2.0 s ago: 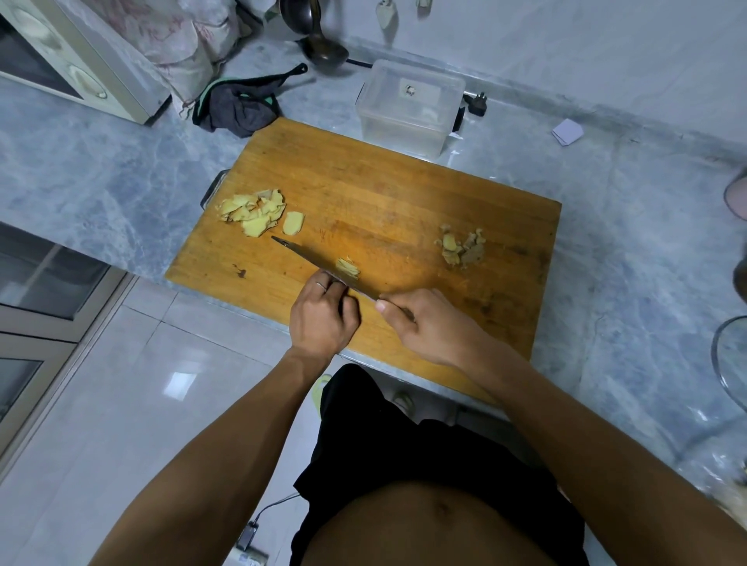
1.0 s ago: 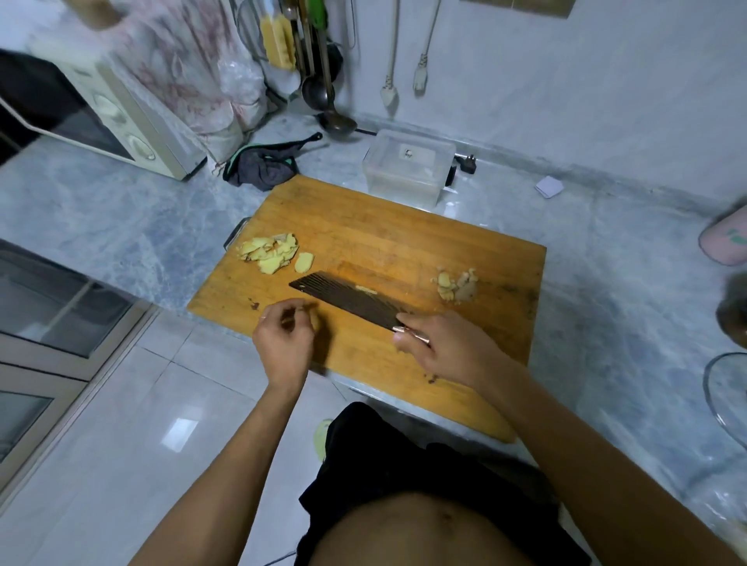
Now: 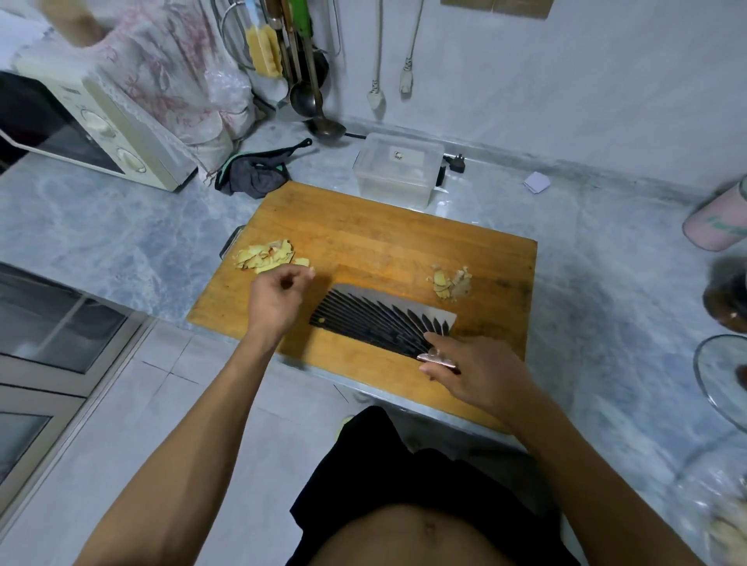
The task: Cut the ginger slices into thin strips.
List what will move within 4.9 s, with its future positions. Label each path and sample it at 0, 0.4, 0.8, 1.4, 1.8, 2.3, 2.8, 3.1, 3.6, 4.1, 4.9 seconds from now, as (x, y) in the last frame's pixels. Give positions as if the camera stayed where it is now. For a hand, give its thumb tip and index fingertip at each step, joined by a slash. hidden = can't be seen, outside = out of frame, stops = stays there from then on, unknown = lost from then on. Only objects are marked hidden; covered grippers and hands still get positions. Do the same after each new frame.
kitchen cleaver with patterned blade: (391, 324) (396, 273) (388, 256) (382, 245) (375, 222) (367, 205) (352, 224) (341, 242) (333, 242) (329, 244) (351, 253)
small bunch of ginger strips: (303, 270) (347, 302) (356, 306) (341, 294) (312, 241) (303, 219) stops
yellow ginger slice stack: hidden hidden hidden hidden hidden hidden hidden hidden hidden (245, 261) (315, 296)
left hand: (312, 273)/(313, 275) (332, 308)/(340, 296) (357, 314)/(362, 293) (335, 292)/(338, 289) (305, 233)/(305, 231) (289, 202)/(296, 203) (290, 234)/(296, 231) (273, 275)/(268, 266) (258, 276)/(260, 266) (243, 263)/(247, 259) (291, 278)/(297, 281)
right hand: (421, 357)/(420, 321) (416, 308)/(422, 296) (404, 287)/(404, 289) (400, 273)/(396, 282) (391, 244)/(385, 258) (382, 227)/(381, 241) (370, 241)/(369, 261) (361, 261)/(361, 281) (354, 261)/(357, 284) (352, 263)/(346, 273) (370, 273)/(365, 289)

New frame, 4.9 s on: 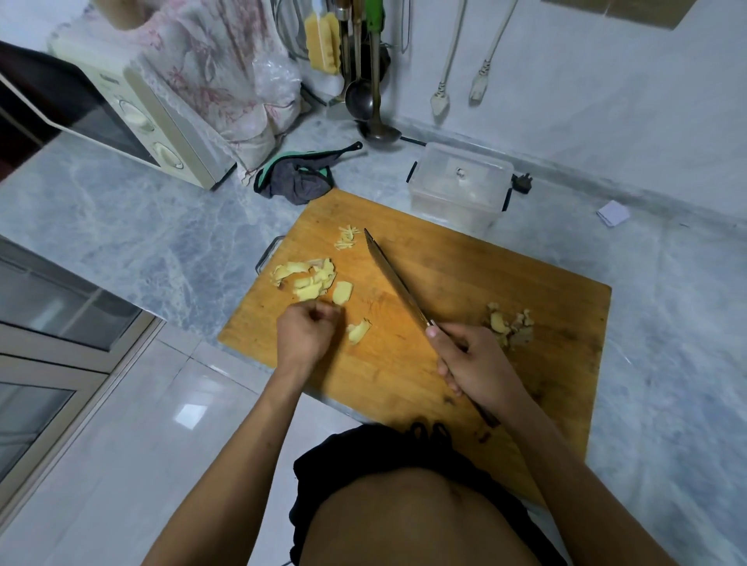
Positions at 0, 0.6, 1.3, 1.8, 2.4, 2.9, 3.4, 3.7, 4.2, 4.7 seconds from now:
kitchen cleaver with patterned blade: (409, 296) (415, 296) (412, 302) (412, 310) (412, 335) (420, 362) (426, 363) (414, 374) (406, 366) (405, 363)
yellow ginger slice stack: (358, 331) (358, 331) (358, 331) (359, 328) (388, 344) (388, 349) (389, 348) hidden hidden hidden
yellow ginger slice: (320, 275) (323, 273) (343, 308) (357, 327) (387, 344) (388, 350) (389, 349) hidden hidden hidden
left hand: (334, 308)/(340, 312) (325, 270)/(319, 268) (347, 313)/(348, 305) (351, 330)/(351, 321) (379, 338)/(380, 350) (380, 360)/(381, 352) (378, 365)/(383, 351) (373, 371)/(385, 361) (377, 363)/(385, 358) (375, 370)/(387, 363)
right hand: (430, 325)/(420, 339) (434, 327)/(423, 334) (432, 333)/(422, 336) (434, 340)/(425, 354) (440, 366)/(451, 400) (458, 385)/(465, 415) (458, 382)/(484, 414) (449, 397)/(479, 430) (449, 396)/(436, 386) (451, 391)/(440, 377)

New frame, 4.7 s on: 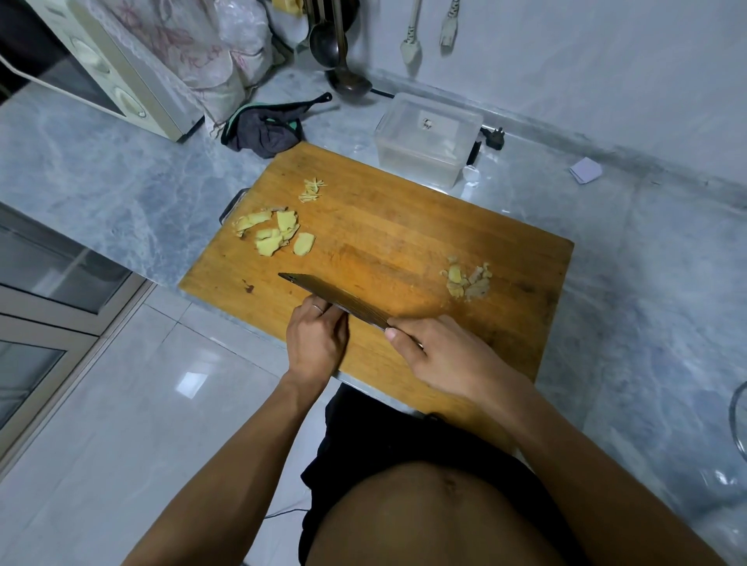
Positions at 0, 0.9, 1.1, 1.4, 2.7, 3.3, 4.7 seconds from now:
kitchen cleaver with patterned blade: (349, 303) (343, 304) (341, 302) (342, 302) (338, 302) (333, 299) (332, 294)
left hand: (331, 318)/(342, 311) (337, 317)/(334, 326) (336, 315)/(335, 322) (338, 312)/(342, 309) (338, 313)/(337, 323) (340, 312)/(337, 321) (337, 310)/(338, 315)
right hand: (389, 329)/(387, 321) (380, 334)/(380, 322) (377, 333)/(377, 321) (383, 331)/(381, 323) (376, 332)/(376, 319) (373, 328)/(374, 318) (369, 321)/(370, 325)

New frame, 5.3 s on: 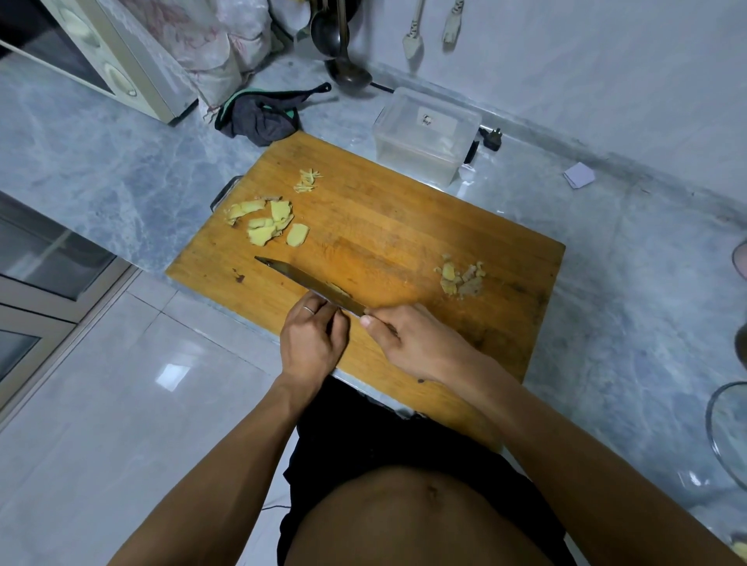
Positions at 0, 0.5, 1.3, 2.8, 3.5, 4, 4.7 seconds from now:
right hand: (365, 314)/(368, 319) (366, 312)/(395, 336) (366, 309)/(396, 335) (368, 305)/(399, 330) (365, 300)/(395, 326) (366, 307)/(395, 331) (367, 310)/(397, 334)

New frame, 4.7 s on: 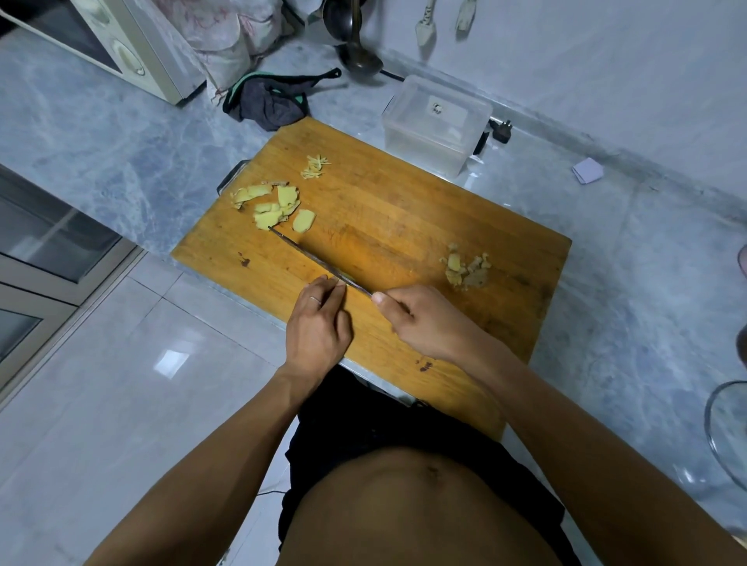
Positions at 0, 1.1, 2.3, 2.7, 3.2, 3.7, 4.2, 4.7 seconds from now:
kitchen cleaver with patterned blade: (335, 271) (337, 273) (334, 265) (345, 261) (345, 272) (339, 275) (369, 252) (367, 303)
yellow ginger slice stack: (338, 280) (339, 281) (342, 280) (342, 279) (341, 280) (344, 280) (349, 275) (355, 267)
left hand: (336, 311)/(340, 291) (338, 309)/(340, 292) (335, 311)/(338, 287) (327, 302)/(331, 286) (329, 306)/(332, 287) (334, 303)/(335, 290) (296, 264)/(306, 259) (376, 272)/(374, 256)
right hand: (373, 296)/(403, 320) (374, 296)/(404, 320) (371, 287)/(402, 311) (382, 282)/(407, 313) (380, 295)/(405, 326) (374, 298)/(403, 326) (407, 288)/(402, 288) (400, 355)/(403, 310)

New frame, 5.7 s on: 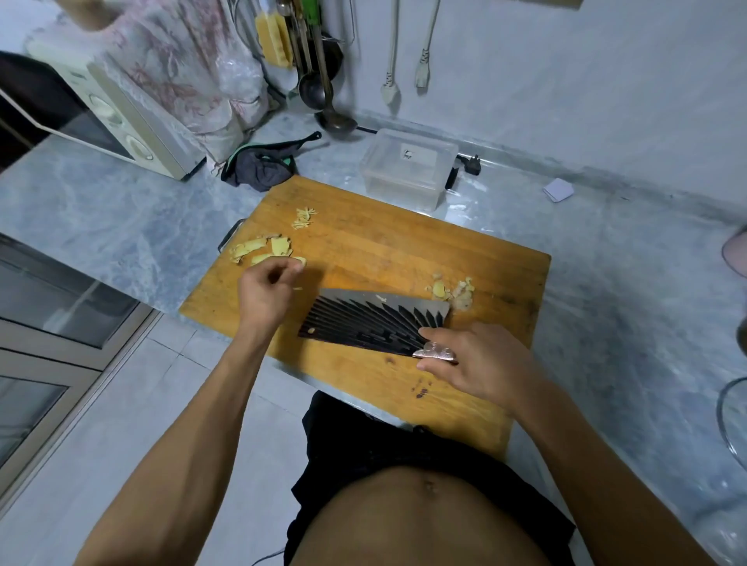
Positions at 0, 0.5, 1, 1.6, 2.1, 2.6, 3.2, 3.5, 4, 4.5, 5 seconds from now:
kitchen cleaver with patterned blade: (383, 323) (385, 285) (367, 283) (354, 284) (354, 289) (368, 251) (368, 212) (364, 211) (364, 211) (358, 231) (344, 248)
yellow ginger slice stack: (296, 263) (345, 311) (340, 318) (319, 322) (322, 330) (308, 263) (310, 229) stops
left hand: (298, 265)/(301, 266) (335, 307)/(345, 301) (330, 329)/(345, 313) (330, 336)/(321, 293) (309, 328)/(314, 328) (305, 264)/(304, 261) (291, 203)/(300, 203) (291, 201)/(302, 197) (299, 205)/(303, 199) (292, 256)/(295, 253) (270, 268)/(273, 265)
right hand: (414, 355)/(412, 314) (414, 323)/(419, 304) (399, 319)/(404, 305) (383, 318)/(388, 306) (382, 323)/(387, 311) (395, 280)/(394, 284) (391, 238)/(390, 244) (387, 233)/(386, 239) (386, 236)/(386, 243) (382, 255)/(377, 268) (371, 271)/(365, 285)

